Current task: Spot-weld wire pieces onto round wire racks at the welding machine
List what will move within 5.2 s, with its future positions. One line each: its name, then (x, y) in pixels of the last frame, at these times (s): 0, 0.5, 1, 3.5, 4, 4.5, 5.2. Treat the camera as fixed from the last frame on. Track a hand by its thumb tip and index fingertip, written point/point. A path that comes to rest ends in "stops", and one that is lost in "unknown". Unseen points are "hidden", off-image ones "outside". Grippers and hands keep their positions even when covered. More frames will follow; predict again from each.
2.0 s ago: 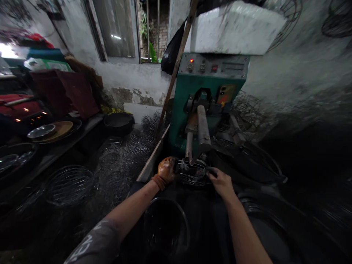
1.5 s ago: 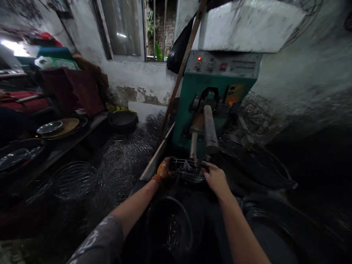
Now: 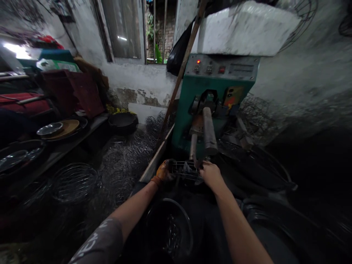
round wire rack: (185, 171) (196, 172) (191, 173) (185, 171) (196, 171) (199, 173) (188, 173)
right hand: (200, 167)/(195, 164) (213, 176)/(211, 169) (207, 174)/(201, 170) (201, 168)/(196, 165) (222, 179)/(220, 173) (216, 178)/(214, 175) (206, 174)/(202, 174)

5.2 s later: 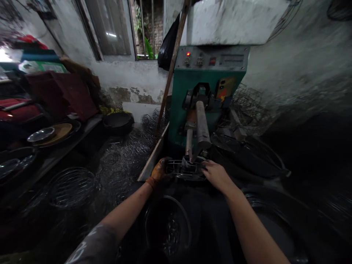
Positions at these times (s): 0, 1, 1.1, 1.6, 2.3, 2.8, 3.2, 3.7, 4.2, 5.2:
right hand: (202, 168)/(199, 169) (210, 161)/(208, 159) (214, 160)/(212, 161) (206, 166)/(206, 171) (201, 165)/(199, 164) (199, 186)/(197, 182) stops

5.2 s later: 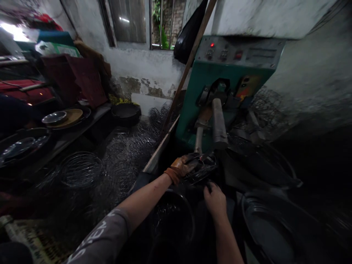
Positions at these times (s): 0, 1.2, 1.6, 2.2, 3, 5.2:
round wire rack: (200, 168) (197, 158) (191, 161) (191, 163) (191, 165) (193, 157)
small bent wire piece: hidden hidden hidden hidden (166, 217) (201, 175)
right hand: (206, 187)/(204, 182) (211, 168)/(207, 172) (203, 178)/(201, 181) (167, 227)/(162, 223) (170, 223)/(165, 218) (201, 175)/(198, 174)

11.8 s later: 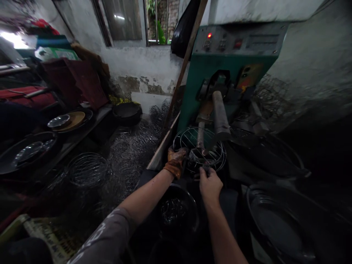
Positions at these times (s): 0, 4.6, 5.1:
right hand: (202, 165)/(200, 169) (204, 161)/(205, 162) (181, 198)/(179, 193)

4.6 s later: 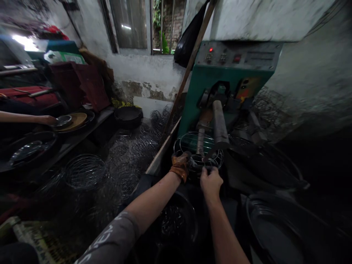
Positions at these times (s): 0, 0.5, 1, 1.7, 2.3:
right hand: (204, 168)/(204, 169) (180, 205)/(178, 200) (162, 232)/(156, 228) (201, 170)/(202, 172) (201, 166)/(200, 169)

